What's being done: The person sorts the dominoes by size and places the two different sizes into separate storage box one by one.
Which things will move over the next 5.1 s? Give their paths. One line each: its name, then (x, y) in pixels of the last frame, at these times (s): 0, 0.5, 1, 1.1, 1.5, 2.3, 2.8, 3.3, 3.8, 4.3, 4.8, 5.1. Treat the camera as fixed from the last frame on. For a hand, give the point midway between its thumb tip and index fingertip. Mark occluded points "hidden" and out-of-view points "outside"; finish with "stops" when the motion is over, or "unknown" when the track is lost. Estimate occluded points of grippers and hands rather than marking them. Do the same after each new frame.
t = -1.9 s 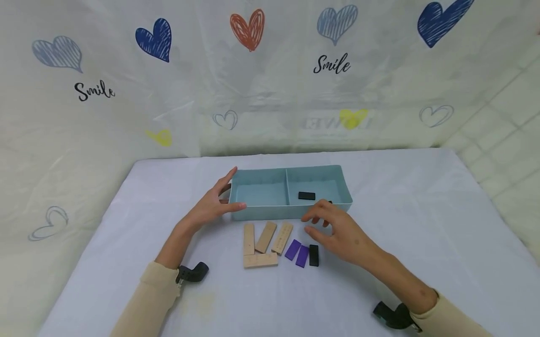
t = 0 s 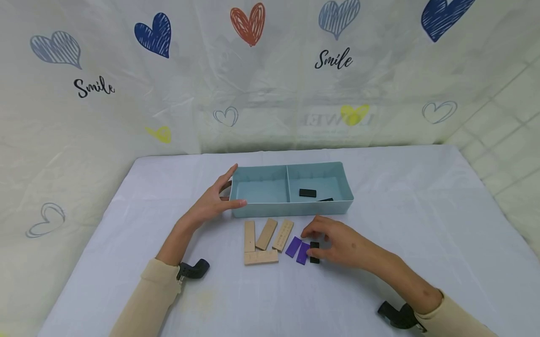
black domino: (315, 252) (315, 252) (315, 252) (315, 252) (312, 248) (309, 229) (310, 221) (314, 213) (318, 205) (319, 200) (321, 195) (325, 193)
right hand: (312, 248) (313, 254) (315, 255) (315, 255) (313, 251) (312, 234) (313, 226) (317, 218) (320, 210) (322, 206) (324, 200) (327, 196)

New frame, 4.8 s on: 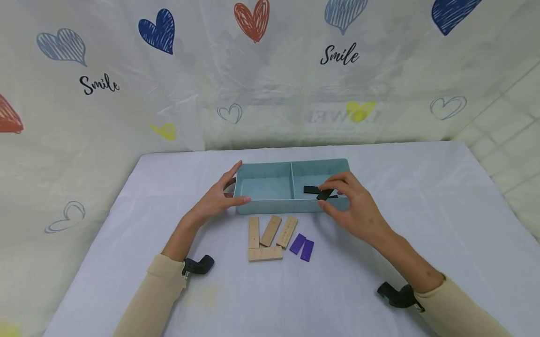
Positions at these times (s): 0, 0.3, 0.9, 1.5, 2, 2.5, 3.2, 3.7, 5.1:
black domino: (326, 194) (329, 191) (332, 186) (333, 183) (336, 179) (337, 176) (337, 175) (333, 190) (333, 190)
right hand: (328, 198) (331, 195) (334, 189) (335, 186) (337, 182) (339, 179) (340, 178) (341, 178) (328, 193)

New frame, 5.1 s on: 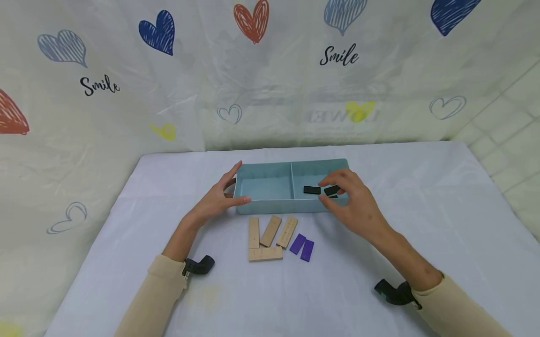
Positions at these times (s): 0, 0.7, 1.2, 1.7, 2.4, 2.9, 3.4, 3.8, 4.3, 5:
right hand: (328, 194) (322, 201) (319, 205) (315, 211) (309, 220) (309, 223) (308, 229) (308, 232) (307, 241) (305, 254)

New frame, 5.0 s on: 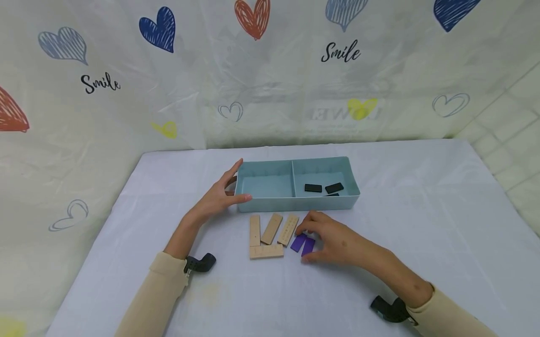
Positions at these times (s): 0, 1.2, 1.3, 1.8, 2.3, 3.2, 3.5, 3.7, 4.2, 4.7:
purple domino: (308, 247) (312, 232) (312, 232) (309, 221) (313, 211) (316, 197) (317, 192) (317, 190) (319, 183) (319, 177)
right hand: (306, 252) (310, 235) (310, 234) (309, 223) (313, 213) (317, 198) (318, 194) (319, 191) (321, 184) (321, 179)

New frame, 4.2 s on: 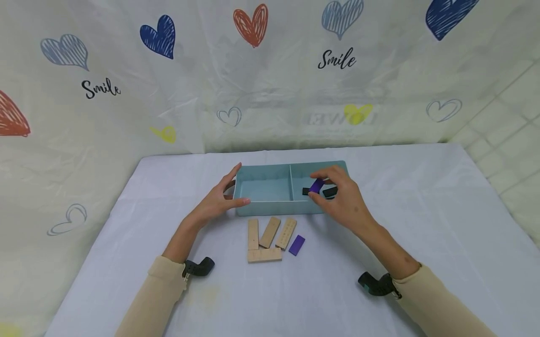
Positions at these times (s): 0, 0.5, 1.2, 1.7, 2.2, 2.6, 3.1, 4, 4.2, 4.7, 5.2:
purple domino: (316, 186) (316, 180) (318, 175) (319, 171) (319, 169) (316, 182) stops
right hand: (318, 187) (318, 182) (320, 176) (321, 172) (320, 170) (322, 169) (321, 174) (317, 188) (315, 192) (310, 201) (307, 207)

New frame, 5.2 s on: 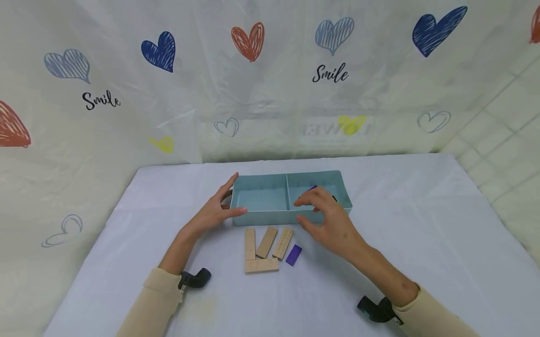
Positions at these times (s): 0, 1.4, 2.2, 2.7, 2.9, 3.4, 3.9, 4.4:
right hand: (303, 215) (297, 226) (295, 232) (295, 239) (294, 243) (294, 248) (295, 253) (296, 259)

